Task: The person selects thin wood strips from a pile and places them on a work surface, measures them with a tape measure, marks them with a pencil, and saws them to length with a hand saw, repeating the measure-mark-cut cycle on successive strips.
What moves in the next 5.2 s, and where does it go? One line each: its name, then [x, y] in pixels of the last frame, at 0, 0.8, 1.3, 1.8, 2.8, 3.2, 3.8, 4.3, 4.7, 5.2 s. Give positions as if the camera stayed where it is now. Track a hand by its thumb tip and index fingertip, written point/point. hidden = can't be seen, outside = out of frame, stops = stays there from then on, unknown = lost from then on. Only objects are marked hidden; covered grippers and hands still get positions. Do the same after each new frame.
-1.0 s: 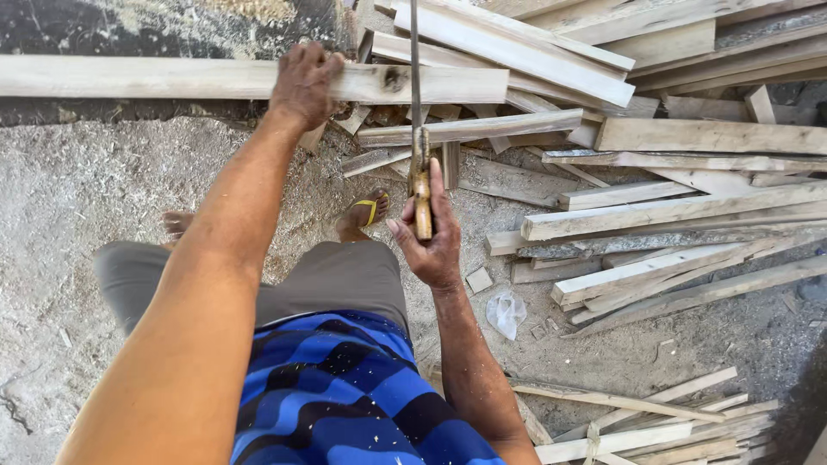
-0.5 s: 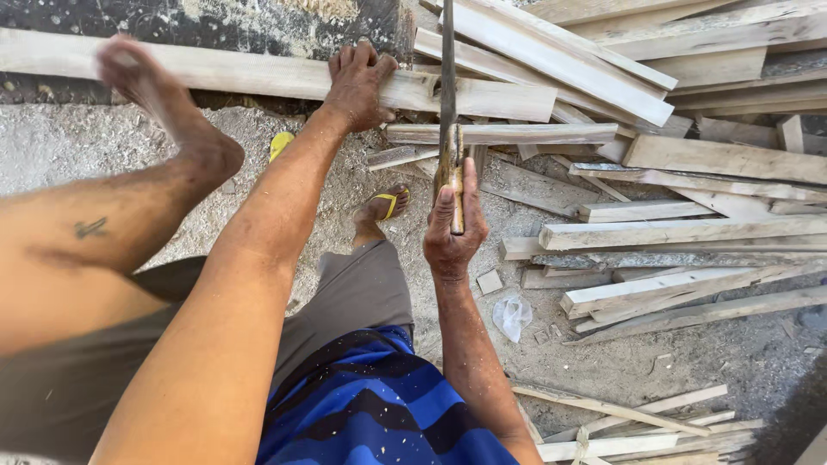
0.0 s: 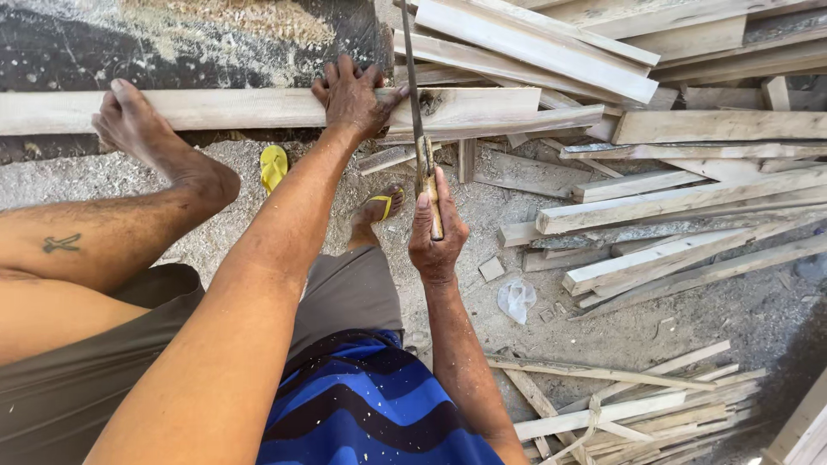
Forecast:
hand saw with wooden handle: [420, 139] [418, 116] [415, 103] [414, 95] [413, 93] [412, 84] [408, 68] [402, 57] [411, 77] [409, 68]
long pale wood strip with a knot: [265, 108] [269, 114] [262, 114] [260, 115] [262, 118] [258, 117] [256, 117] [237, 119] stops
left hand: [411, 93]/[383, 86] [406, 95]/[380, 95] [402, 96]/[380, 93] [393, 111]/[378, 91] [361, 121]/[378, 85] [356, 115]/[378, 86] [358, 120]/[380, 83] [362, 121]/[378, 89] [361, 121]/[378, 93] [351, 125]/[371, 105]
right hand: [424, 198]/[440, 169] [421, 174]/[435, 148] [418, 160]/[433, 132] [420, 153]/[434, 122] [413, 154]/[433, 124] [417, 156]/[433, 118] [412, 132]/[425, 100] [409, 132]/[425, 95] [413, 151]/[424, 112] [411, 137]/[415, 111]

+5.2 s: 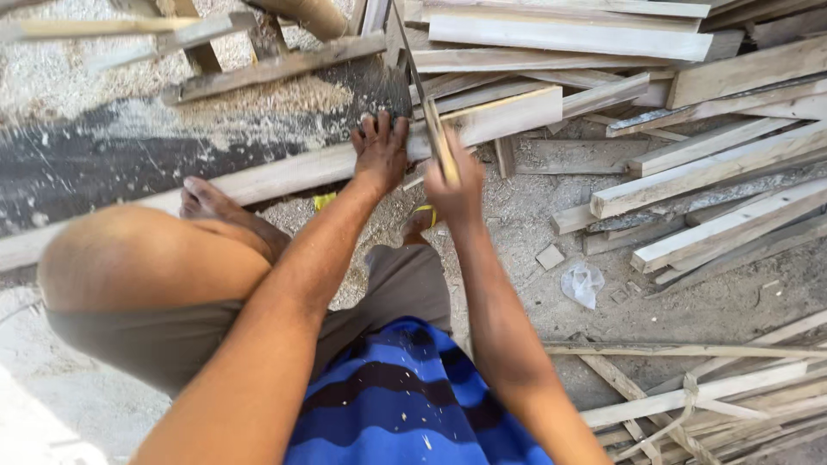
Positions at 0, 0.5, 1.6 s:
left hand: [385, 155]/[400, 132] [388, 152]/[404, 125] [408, 170]/[403, 128]
right hand: [440, 168]/[439, 144] [431, 152]/[429, 141] [435, 173]/[443, 142]

